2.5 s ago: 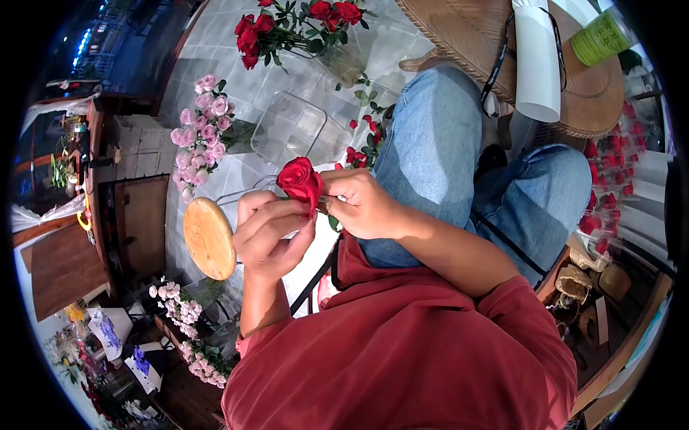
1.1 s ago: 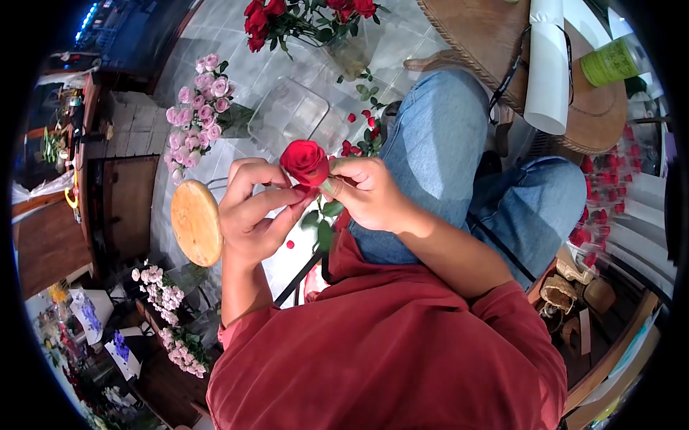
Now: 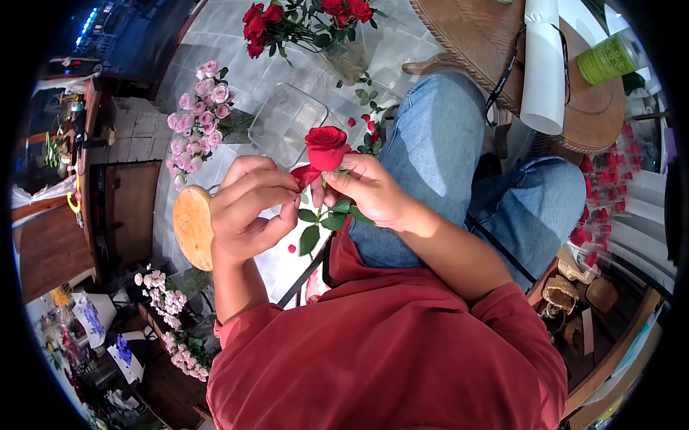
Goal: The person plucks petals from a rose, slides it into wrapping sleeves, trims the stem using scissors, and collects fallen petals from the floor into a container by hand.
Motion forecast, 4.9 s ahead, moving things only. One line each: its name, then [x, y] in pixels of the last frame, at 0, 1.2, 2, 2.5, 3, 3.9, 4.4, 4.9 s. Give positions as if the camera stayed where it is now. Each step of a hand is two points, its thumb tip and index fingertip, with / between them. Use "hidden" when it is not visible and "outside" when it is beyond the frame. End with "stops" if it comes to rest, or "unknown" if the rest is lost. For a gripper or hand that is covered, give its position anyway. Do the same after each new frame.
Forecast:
red rose petal: hidden hidden hidden hidden hidden [314, 172] [282, 184] hidden
left hand: [298, 197]/[291, 193] [297, 158]/[304, 159] [268, 137]/[257, 119] [331, 159]/[303, 135] [335, 160]/[316, 143] [324, 178]/[316, 170] [290, 194]/[286, 179] [326, 179]/[309, 167]
right hand: [326, 175]/[311, 185] [336, 159]/[319, 156] [332, 160]/[315, 153] [335, 162]/[321, 156] [333, 162]/[321, 162] [332, 172]/[316, 177] [326, 174]/[313, 172] [329, 171]/[320, 175]

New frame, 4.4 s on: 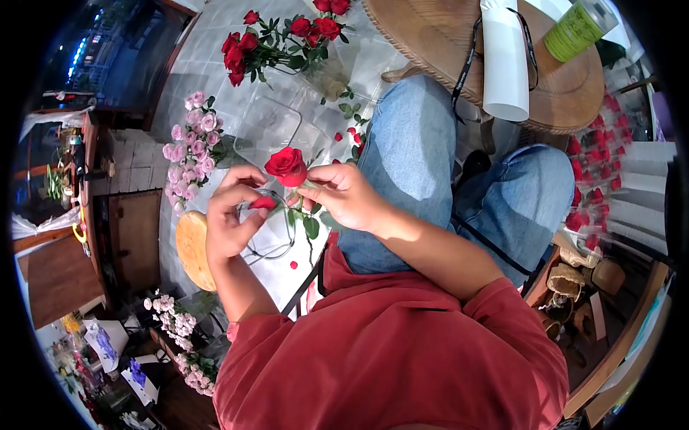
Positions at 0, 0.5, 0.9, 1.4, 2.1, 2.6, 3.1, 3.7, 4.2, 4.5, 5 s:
left hand: [269, 212]/[265, 199] [297, 195]/[279, 186] [298, 192]/[280, 184] [295, 201]/[286, 197] [290, 188]/[266, 191] [276, 188]/[262, 180] [279, 202]/[271, 193] [285, 208]/[282, 203] [284, 208]/[281, 205] [281, 211]/[272, 212] [271, 217]/[261, 200]
right hand: [299, 191]/[287, 191] [302, 188]/[295, 192] [302, 186]/[295, 192] [303, 189]/[303, 203] [302, 193]/[293, 196] [302, 196]/[294, 192] [304, 194]/[296, 196] [305, 193]/[300, 190] [307, 190]/[302, 188] [309, 186]/[303, 186] [305, 186]/[297, 193]

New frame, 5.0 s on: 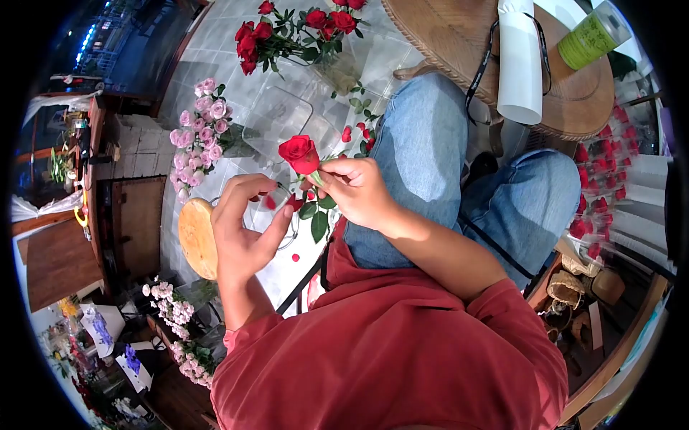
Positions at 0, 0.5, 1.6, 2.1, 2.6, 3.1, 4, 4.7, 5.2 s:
long-stemmed red rose: [306, 168] [297, 171] [300, 182] [308, 220] [346, 323] [341, 310] [327, 320] [330, 321] [334, 289]
left hand: [281, 205]/[272, 187] [312, 190]/[287, 179] [295, 223]/[292, 201] [346, 245]/[259, 227] [385, 313]/[368, 286] [380, 305]/[362, 272] [391, 327]/[366, 289] [380, 316]/[364, 290] [390, 295]/[361, 261]
right hand: [316, 175]/[308, 183] [315, 188]/[307, 181] [312, 203]/[315, 190] [319, 217]/[331, 207] [349, 278]/[364, 271] [347, 276]/[354, 260] [346, 289]/[355, 283] [349, 280]/[353, 270] [336, 266]/[361, 253]

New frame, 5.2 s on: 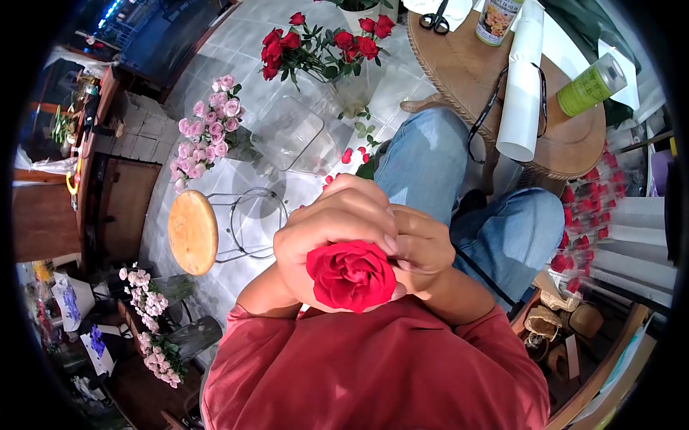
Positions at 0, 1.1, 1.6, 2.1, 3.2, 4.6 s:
long-stemmed red rose: [351, 275] [388, 132] [320, 228] [371, 151] [373, 139] [276, 48]
left hand: [404, 283]/[390, 243] [346, 203]/[349, 201] [345, 201]/[348, 187] [349, 207]/[352, 204] [337, 196]/[338, 184] [295, 100]/[316, 88]
right hand: [349, 260]/[376, 247] [394, 151]/[387, 142] [373, 210]/[362, 205] [385, 181]/[387, 168] [381, 180]/[386, 170] unknown

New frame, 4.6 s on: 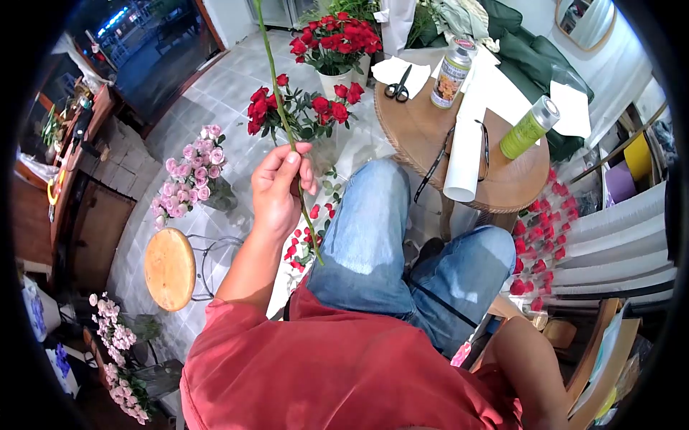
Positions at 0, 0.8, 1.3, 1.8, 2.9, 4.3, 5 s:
long-stemmed red rose: [282, 113] [282, 93] [263, 111] [265, 123] [312, 60] hidden [315, 76]
left hand: [292, 154]/[307, 147] [295, 167]/[306, 159] [280, 171]/[292, 161] [236, 80]/[235, 93] [316, 73]/[322, 66] [315, 85]/[324, 82] [321, 87]/[327, 83]

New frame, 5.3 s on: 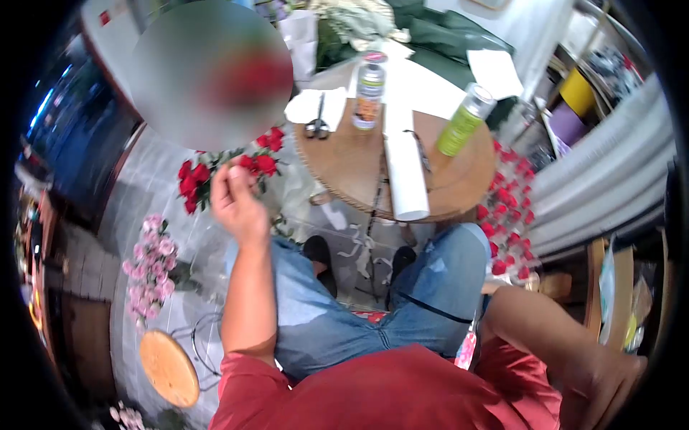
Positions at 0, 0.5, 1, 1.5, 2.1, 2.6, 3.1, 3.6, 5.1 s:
long-stemmed red rose: [215, 150] [201, 135] [206, 127] [203, 124] [196, 125] [184, 118] [189, 96] [188, 103] [503, 313]
stack of translucent white wrapping sleeves: [403, 150] [403, 150] [403, 150] [403, 150] [403, 150] [403, 150] [394, 169] [449, 156] [364, 294]
left hand: [234, 167]/[239, 158] [236, 168]/[240, 158] [236, 168]/[241, 157] [236, 169]/[241, 158] [237, 169]/[240, 159] [234, 169]/[239, 157] [239, 167]/[244, 155] [249, 169]/[250, 153] [527, 361]/[509, 299]

